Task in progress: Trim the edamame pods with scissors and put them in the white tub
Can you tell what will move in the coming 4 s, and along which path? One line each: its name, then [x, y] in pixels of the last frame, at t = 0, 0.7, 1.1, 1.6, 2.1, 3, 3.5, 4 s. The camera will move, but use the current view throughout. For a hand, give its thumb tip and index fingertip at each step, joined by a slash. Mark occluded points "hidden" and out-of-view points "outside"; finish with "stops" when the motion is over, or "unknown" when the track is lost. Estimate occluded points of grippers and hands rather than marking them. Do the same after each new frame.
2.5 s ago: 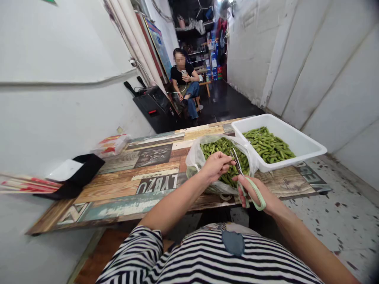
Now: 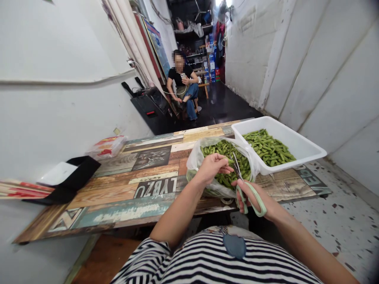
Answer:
scissors with pale green handles: [242, 183] [251, 180] [251, 183] [243, 182] [243, 182] [248, 183] [247, 184] [245, 186]
green edamame pod: hidden [227, 155] [232, 157] [229, 163] [229, 160] hidden hidden hidden
left hand: [230, 160]/[226, 160] [228, 156]/[228, 155] [233, 157]/[233, 156] [233, 162]/[230, 165] [233, 160]/[228, 157] [220, 156]/[219, 154] [217, 161]/[218, 157] [224, 158]/[223, 161]
right hand: [237, 180]/[238, 194] [246, 177]/[241, 183] [244, 179]/[242, 185] [234, 180]/[240, 191] [238, 176]/[235, 185] [242, 180]/[237, 185] [241, 181]/[238, 187] [238, 182]/[241, 193]

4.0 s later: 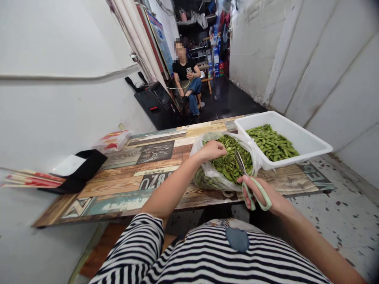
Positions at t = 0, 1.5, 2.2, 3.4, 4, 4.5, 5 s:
scissors with pale green handles: [247, 180] [249, 185] [253, 185] [245, 179] [244, 178] [250, 180] [249, 183]
green edamame pod: [226, 151] [241, 126] hidden hidden hidden hidden hidden
green edamame pod: hidden hidden hidden hidden hidden [217, 168] [230, 158]
left hand: [226, 153]/[225, 155] [247, 122]/[247, 121] unknown
right hand: [240, 175]/[243, 187] [243, 181]/[240, 190] [247, 181]/[244, 188] [242, 171]/[236, 182] [237, 173]/[236, 183] [245, 176]/[240, 184] [242, 179]/[244, 193]

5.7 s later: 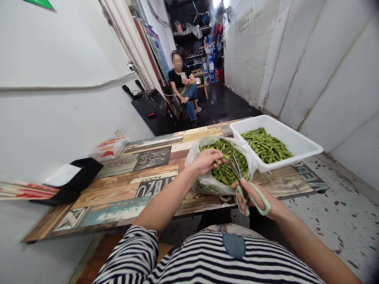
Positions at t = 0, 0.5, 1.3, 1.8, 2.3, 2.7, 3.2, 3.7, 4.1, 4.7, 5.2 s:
scissors with pale green handles: [242, 183] [242, 181] [247, 182] [243, 186] [243, 184] [243, 182] [241, 184] [252, 190] [254, 191] [246, 192] [244, 186]
green edamame pod: hidden hidden [228, 178] [227, 165] [222, 162] [223, 159] [227, 165] hidden hidden hidden hidden
green edamame pod: hidden hidden hidden hidden hidden hidden hidden hidden hidden [222, 172] [226, 165]
left hand: [225, 155]/[221, 157] [230, 162]/[224, 160] [224, 182]/[227, 181] [229, 166]/[227, 166] [226, 160]/[224, 161] [226, 154]/[222, 157] [231, 163]/[225, 167] unknown
right hand: [239, 178]/[234, 188] [236, 176]/[233, 187] [242, 178]/[237, 184] [236, 186]/[242, 199] [237, 181]/[236, 190] [238, 180]/[237, 195] [230, 182]/[235, 192] [249, 184]/[241, 192] [252, 188]/[244, 194] [241, 189]/[243, 204] [237, 188]/[236, 194]

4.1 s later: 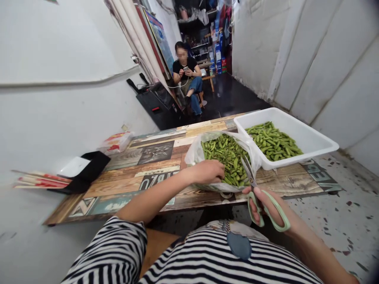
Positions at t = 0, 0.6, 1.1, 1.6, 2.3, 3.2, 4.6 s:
scissors with pale green handles: [255, 190] [246, 191] [245, 184] [245, 185] stops
green edamame pod: hidden [223, 169] [227, 161] [228, 163] [230, 162] hidden hidden
left hand: [221, 180]/[222, 181] [222, 174]/[221, 172] [228, 161]/[228, 166] [229, 164]/[227, 167] [233, 160]/[226, 159] [222, 168]/[222, 167] [216, 151]/[216, 149]
right hand: [253, 187]/[245, 192] [241, 188]/[243, 202] [237, 186]/[237, 191] [235, 187]/[244, 195] [237, 179]/[239, 193] [240, 179]/[236, 186] [235, 179]/[233, 187]

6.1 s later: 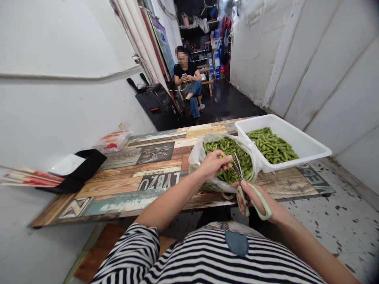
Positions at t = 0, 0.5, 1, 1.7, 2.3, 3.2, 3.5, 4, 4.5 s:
scissors with pale green handles: [243, 185] [245, 184] [255, 185] [259, 189] [252, 185] [247, 183] [248, 182] [247, 184] [249, 185]
green edamame pod: hidden hidden hidden hidden [224, 152] [232, 159] [232, 157] [230, 162] [232, 163]
left hand: [234, 156]/[225, 159] [236, 157]/[226, 162] [250, 140]/[253, 132] [236, 180]/[246, 179] [223, 152]/[227, 150] [235, 160]/[233, 159] [235, 156]/[233, 155] [234, 161]/[231, 165] [236, 161]/[233, 165]
right hand: [240, 179]/[233, 189] [238, 177]/[232, 186] [251, 180]/[244, 188] [255, 186]/[249, 191] [246, 181]/[243, 188] [236, 179]/[243, 190] [240, 177]/[243, 188] [238, 185]/[239, 190] [241, 186]/[246, 195]

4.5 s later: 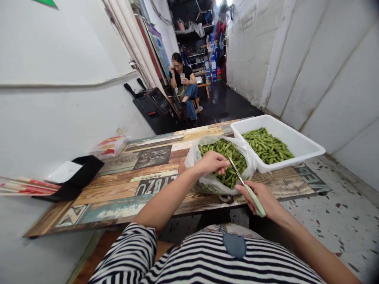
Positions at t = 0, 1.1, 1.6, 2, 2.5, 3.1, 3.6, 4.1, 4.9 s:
scissors with pale green handles: [244, 186] [243, 183] [244, 182] [245, 181] [245, 180] [248, 182] [245, 185] [244, 182] [252, 187]
green edamame pod: hidden [225, 159] [226, 149] [233, 154] [232, 160] hidden hidden hidden hidden
left hand: [231, 163]/[228, 167] [228, 161]/[225, 163] [231, 151]/[226, 151] [233, 154]/[226, 154] [234, 159]/[228, 158] [233, 158]/[230, 156] [233, 165]/[232, 167] [236, 158]/[229, 157] [236, 141]/[241, 135]
right hand: [236, 188]/[242, 196] [234, 182]/[241, 194] [242, 176]/[235, 185] [241, 176]/[233, 182] [237, 176]/[236, 186] [244, 177]/[241, 186] [237, 184]/[242, 195] [241, 177]/[233, 186] [246, 182]/[242, 190]

